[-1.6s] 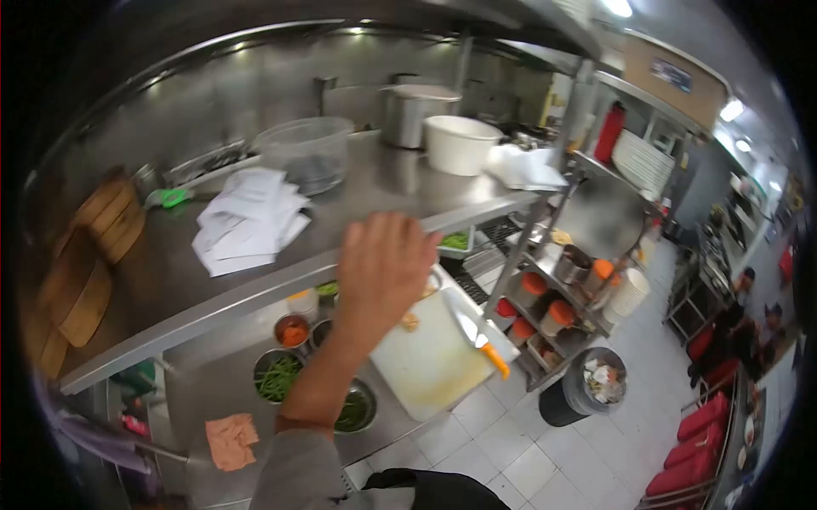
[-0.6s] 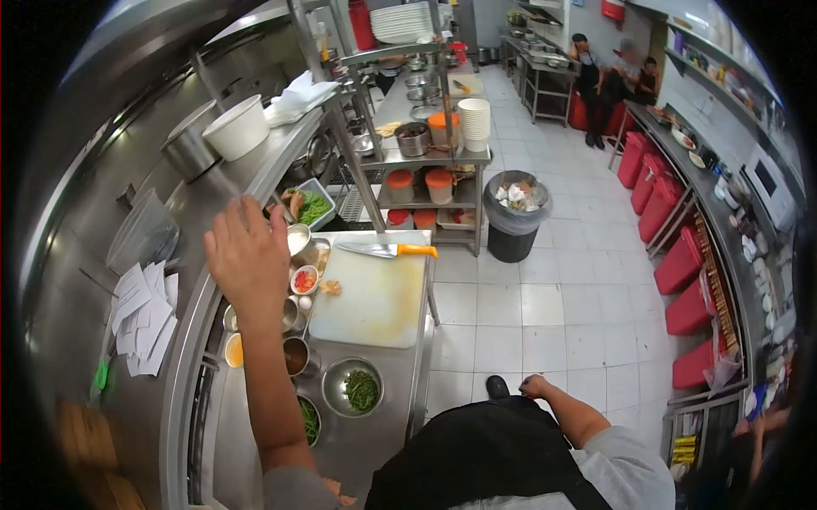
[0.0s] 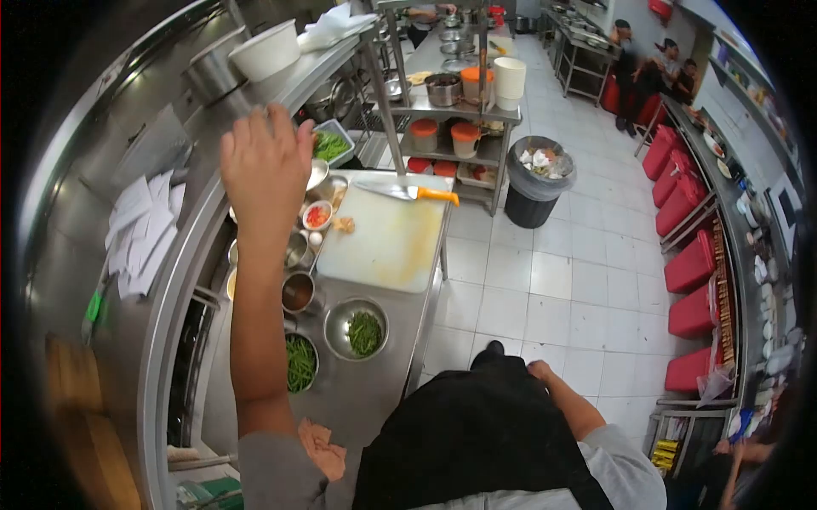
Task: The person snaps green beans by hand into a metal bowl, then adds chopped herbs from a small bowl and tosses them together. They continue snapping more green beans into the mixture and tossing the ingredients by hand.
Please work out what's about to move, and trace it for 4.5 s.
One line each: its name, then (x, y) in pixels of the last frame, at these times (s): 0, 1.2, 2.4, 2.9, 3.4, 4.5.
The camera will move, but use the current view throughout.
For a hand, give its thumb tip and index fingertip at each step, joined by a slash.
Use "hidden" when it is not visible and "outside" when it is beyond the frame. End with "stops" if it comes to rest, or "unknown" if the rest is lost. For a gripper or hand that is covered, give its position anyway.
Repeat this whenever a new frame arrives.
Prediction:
left hand: (304, 122)/(273, 111) (162, 491)/(144, 467) (306, 380)/(292, 351) (316, 368)/(291, 349) stops
right hand: (523, 368)/(524, 370) (505, 347)/(505, 348) (506, 342)/(511, 343) (509, 339)/(515, 342) (502, 355)/(507, 356) (503, 356)/(509, 359)

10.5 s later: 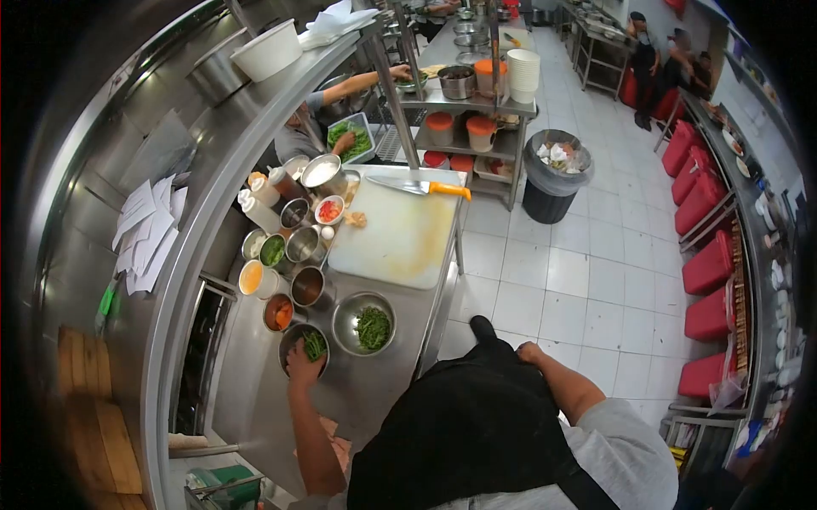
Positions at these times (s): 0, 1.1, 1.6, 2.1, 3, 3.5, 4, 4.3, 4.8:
metal bowl of whole green beans: (411, 83) (411, 83) (411, 83) (376, 109) (524, 218) (414, 373) (338, 419) stops
left hand: (325, 357)/(300, 338) (523, 157)/(515, 149) (416, 95)/(417, 105) (390, 104)/(393, 106) (507, 206)/(507, 205) (402, 396)/(399, 393) (340, 446)/(333, 445) (336, 415)/(331, 417) (328, 418)/(326, 417)
right hand: (512, 354)/(517, 355) (583, 340)/(584, 341) (581, 300)/(582, 304) (573, 252)/(572, 257) (595, 311)/(597, 313) (562, 305)/(562, 306) (510, 352)/(510, 350) (489, 351)/(490, 351) (383, 383)/(373, 381)

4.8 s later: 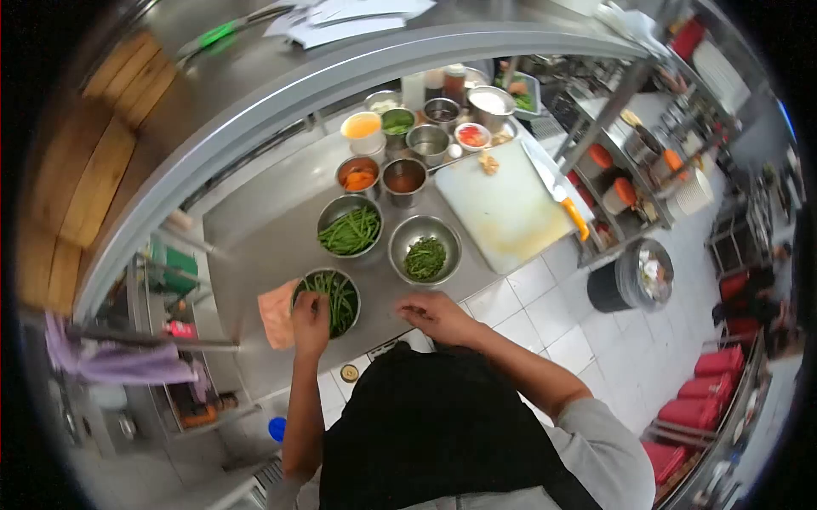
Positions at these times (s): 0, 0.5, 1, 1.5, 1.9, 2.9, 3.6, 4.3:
handful of green beans: hidden hidden (314, 325) (286, 305) (300, 333) (316, 292) (323, 294) (311, 310)
left hand: (326, 300)/(323, 298) (323, 328)/(320, 325) (310, 335)/(308, 333) (269, 296)/(280, 295) (281, 332)/(292, 330) (322, 295)/(323, 291) (323, 298)/(323, 290) (316, 318)/(313, 324)
right hand: (406, 316)/(398, 307) (351, 324)/(351, 317) (336, 326)/(340, 319) (319, 312)/(310, 311) (328, 340)/(329, 340) (372, 338)/(370, 340) (338, 302)/(343, 297) (322, 312)/(324, 309)

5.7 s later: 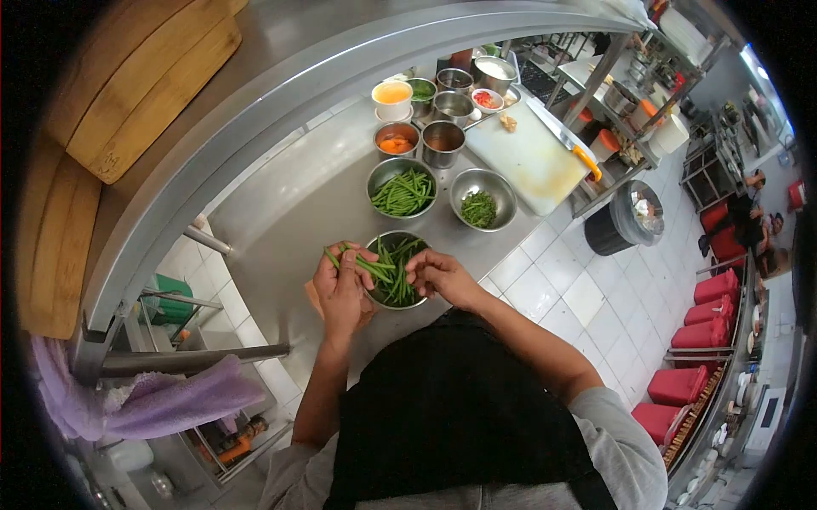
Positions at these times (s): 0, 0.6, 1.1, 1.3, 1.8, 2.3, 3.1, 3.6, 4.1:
metal bowl of small green trimmings: (483, 199) (483, 199) (483, 199) (483, 199) (478, 213) (476, 224) stops
handful of green beans: (361, 264) (377, 271) (387, 257) (389, 257) (394, 274) (390, 274) (388, 271) (388, 265) (385, 264)
left hand: (351, 250)/(359, 248) (362, 260)/(369, 254) (409, 268)/(395, 267) (407, 276)/(394, 273) (403, 287)/(397, 282) (399, 284)/(396, 287) (400, 273)/(399, 285) (395, 262)/(394, 275) (390, 254)/(393, 263)
right hand: (418, 271)/(409, 273) (416, 264)/(411, 269) (485, 191)/(484, 182) (492, 194)/(493, 184) (472, 252)/(468, 238) (428, 274)/(414, 256) (434, 257)/(424, 258) (420, 295)/(415, 300) (418, 296)/(409, 303)

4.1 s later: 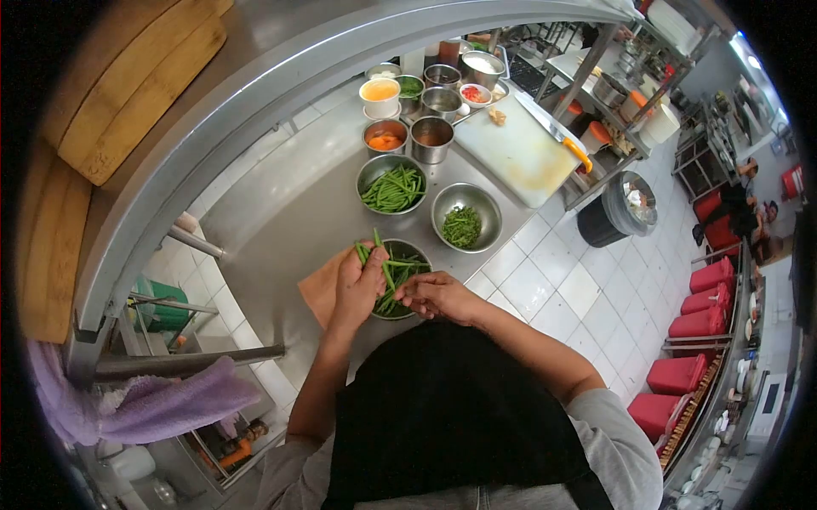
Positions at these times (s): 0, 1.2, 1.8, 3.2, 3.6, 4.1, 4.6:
handful of green beans: (377, 260) (386, 269) (403, 275) (382, 271) (388, 269) (395, 258) (392, 260)
left hand: (381, 249)/(385, 258) (405, 286)/(392, 281) (407, 278)/(400, 275) (397, 275)/(390, 282) (395, 279)/(393, 282) (411, 256)/(408, 269) (409, 268)/(400, 282)
right hand: (411, 292)/(402, 298) (477, 213)/(467, 214) (421, 265)/(414, 258) (410, 265)/(410, 256) (410, 275)/(409, 269) (418, 251)/(416, 253) (423, 260)/(422, 256)

